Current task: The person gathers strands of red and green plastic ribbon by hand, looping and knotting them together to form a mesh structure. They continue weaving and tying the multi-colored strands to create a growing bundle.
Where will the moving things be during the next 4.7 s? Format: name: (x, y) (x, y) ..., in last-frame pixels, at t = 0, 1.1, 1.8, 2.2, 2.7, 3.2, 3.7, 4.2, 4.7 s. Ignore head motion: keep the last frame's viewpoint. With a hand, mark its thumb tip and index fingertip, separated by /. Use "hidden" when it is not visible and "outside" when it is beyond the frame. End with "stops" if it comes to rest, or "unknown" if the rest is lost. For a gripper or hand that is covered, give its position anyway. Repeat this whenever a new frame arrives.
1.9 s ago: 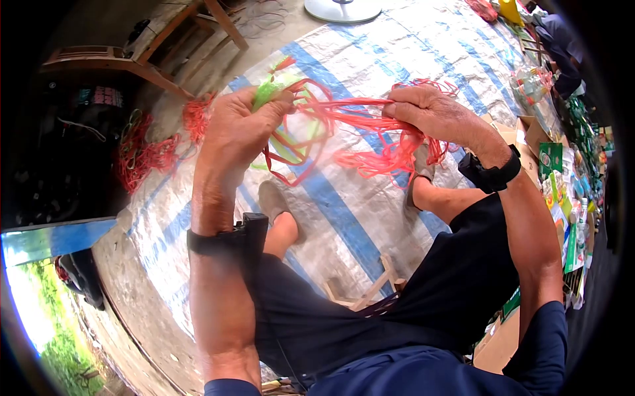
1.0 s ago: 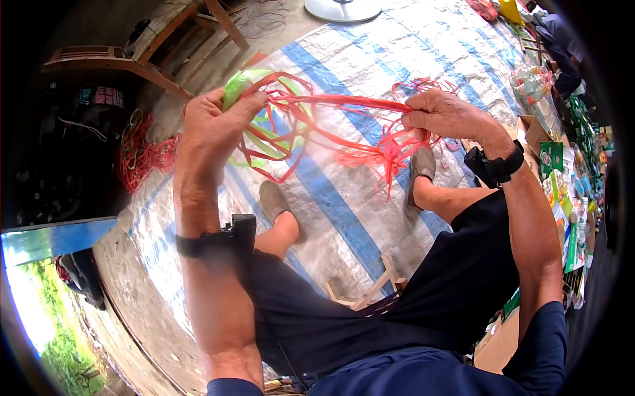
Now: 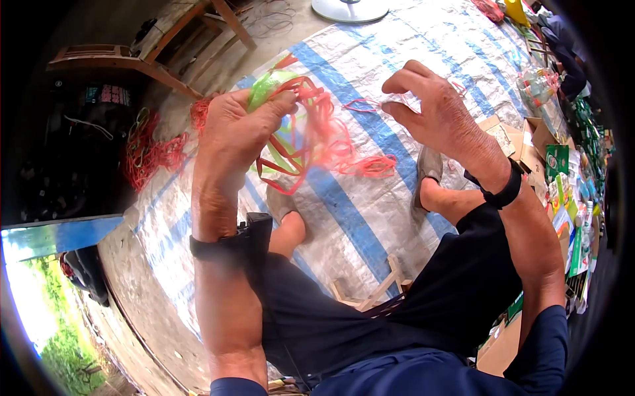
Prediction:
red and green ribbon bundle: (285, 121) (301, 123) (242, 120) (197, 117) (175, 110) (241, 84) (267, 90) (285, 99) (195, 110)
tangled red plastic ribbon: (359, 163) (377, 163) (371, 159) (380, 140) (383, 145) (368, 164) (368, 164) (366, 170) (375, 154)
left hand: (297, 89)/(297, 100) (314, 98)/(311, 103) (226, 90)/(229, 87) (177, 90)/(180, 86) (143, 90)/(144, 86) (214, 60)/(218, 54) (244, 57)/(248, 61) (265, 59)/(268, 69) (163, 87)/(163, 82)
right hand: (395, 105)/(392, 89) (377, 111)/(377, 112) (460, 72)/(458, 82) (488, 56)/(485, 66) (483, 104)/(489, 108) (359, 121)/(352, 89) (341, 138)/(333, 120) (332, 137)/(332, 135) (381, 122)/(390, 125)

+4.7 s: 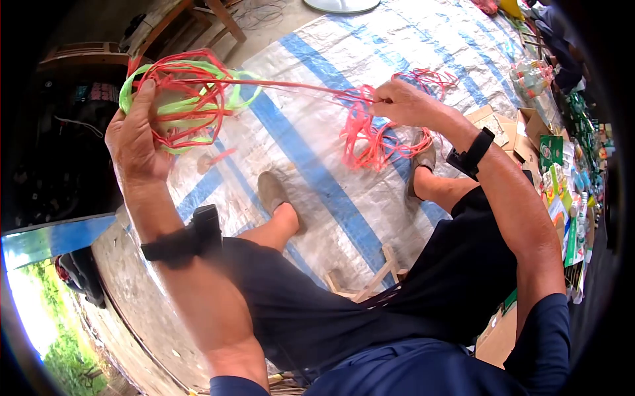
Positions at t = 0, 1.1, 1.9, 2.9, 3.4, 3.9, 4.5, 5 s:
red and green ribbon bundle: (183, 99) (176, 96) (172, 81) (169, 80) (159, 87) (158, 88) (201, 66) (168, 82)
tangled red plastic ribbon: (369, 139) (385, 131) (376, 135) (373, 138) (371, 140) (367, 140) (368, 156) (368, 150)
left hand: (150, 76)/(151, 72) (135, 83)/(138, 84) (125, 76)/(129, 70) (112, 79)/(118, 70) (108, 78)/(113, 77) (114, 76)/(119, 71) (144, 53)/(155, 59) (107, 76)/(118, 69)
right hand: (374, 109)/(383, 112) (394, 57)/(391, 65) (394, 75)/(396, 82) (399, 77)/(395, 83) (422, 43)/(414, 53) (418, 146)/(415, 146) (317, 108)/(297, 91) (335, 108)/(340, 122)

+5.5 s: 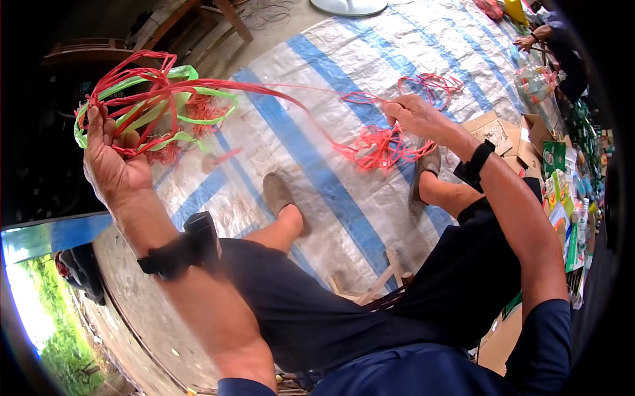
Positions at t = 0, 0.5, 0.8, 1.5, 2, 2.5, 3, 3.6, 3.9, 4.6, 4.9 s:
red and green ribbon bundle: (147, 105) (141, 106) (161, 103) (216, 105) (194, 97) (160, 105) (143, 124) (139, 134) (151, 105) (235, 77) (246, 87)
tangled red plastic ribbon: (379, 148) (385, 144) (389, 138) (401, 121) (406, 123) (410, 124) (414, 131) (414, 137) (409, 135) (359, 159) (370, 151)
left hand: (92, 105)/(99, 101) (100, 103)/(103, 100) (123, 85)/(126, 85) (201, 72)/(203, 70) (155, 81)/(154, 77) (109, 105)/(117, 110) (92, 136)/(99, 135) (88, 147)/(100, 135) (93, 113)/(105, 107) (191, 39)/(199, 41) (201, 53)/(215, 56)
right hand: (387, 105)/(393, 121) (401, 61)/(425, 87) (440, 26)/(441, 43) (481, 21)/(485, 35) (455, 33)/(453, 45) (431, 65)/(440, 86) (428, 85)/(443, 102) (442, 107)/(450, 106) (430, 79)/(432, 88) (314, 122)/(306, 79) (330, 114)/(324, 116)

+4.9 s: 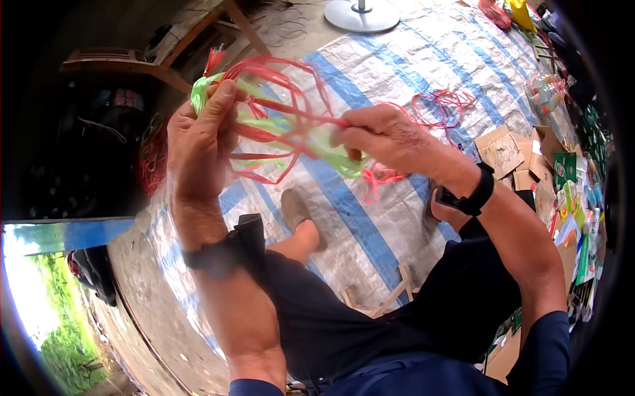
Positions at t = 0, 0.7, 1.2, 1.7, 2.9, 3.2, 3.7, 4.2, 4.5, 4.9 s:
red and green ribbon bundle: (268, 115) (199, 112) (348, 121) (364, 148) (245, 111) (209, 115) (178, 129) (221, 121) (246, 115) (219, 121)
tangled red plastic ribbon: (381, 175) (418, 155) (414, 172) (428, 169) (409, 176) (411, 171) (421, 170) (411, 180) stops
left hand: (226, 83)/(239, 86) (162, 111)/(163, 116) (355, 96)/(361, 97) (370, 113)/(372, 135) (199, 82)/(206, 74) (156, 104)/(159, 110) (124, 143)/(128, 140) (161, 103)/(171, 86) (179, 92)/(193, 73) (159, 101)/(169, 96)
right hand: (345, 140)/(340, 141) (422, 89)/(422, 106) (372, 127)/(375, 136) (379, 123)/(386, 130) (395, 137)/(398, 138) (415, 130)/(422, 132) (451, 135)/(457, 140) (402, 146)/(395, 111) (329, 159)/(325, 132) (373, 125)/(367, 132)

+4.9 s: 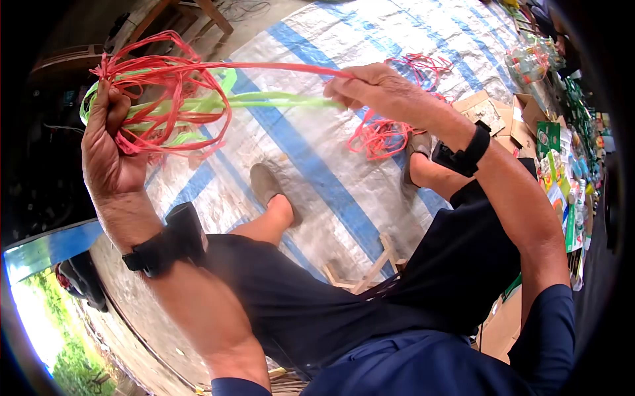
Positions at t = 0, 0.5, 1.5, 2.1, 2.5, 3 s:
red and green ribbon bundle: (167, 97) (143, 116) (271, 113) (309, 129) stops
tangled red plastic ribbon: (382, 137) (401, 129) (416, 120) (419, 133) (447, 161) (509, 221)
left hand: (100, 86)/(109, 79) (93, 102)/(102, 105) (233, 77)/(212, 71) (291, 66)/(290, 71) (347, 69)/(347, 60) (433, 91)/(435, 72)
right hand: (337, 83)/(331, 91) (401, 44)/(398, 55) (396, 7)/(381, 28) (365, 27)/(349, 44) (360, 57)/(347, 75) (426, 58)/(411, 83)

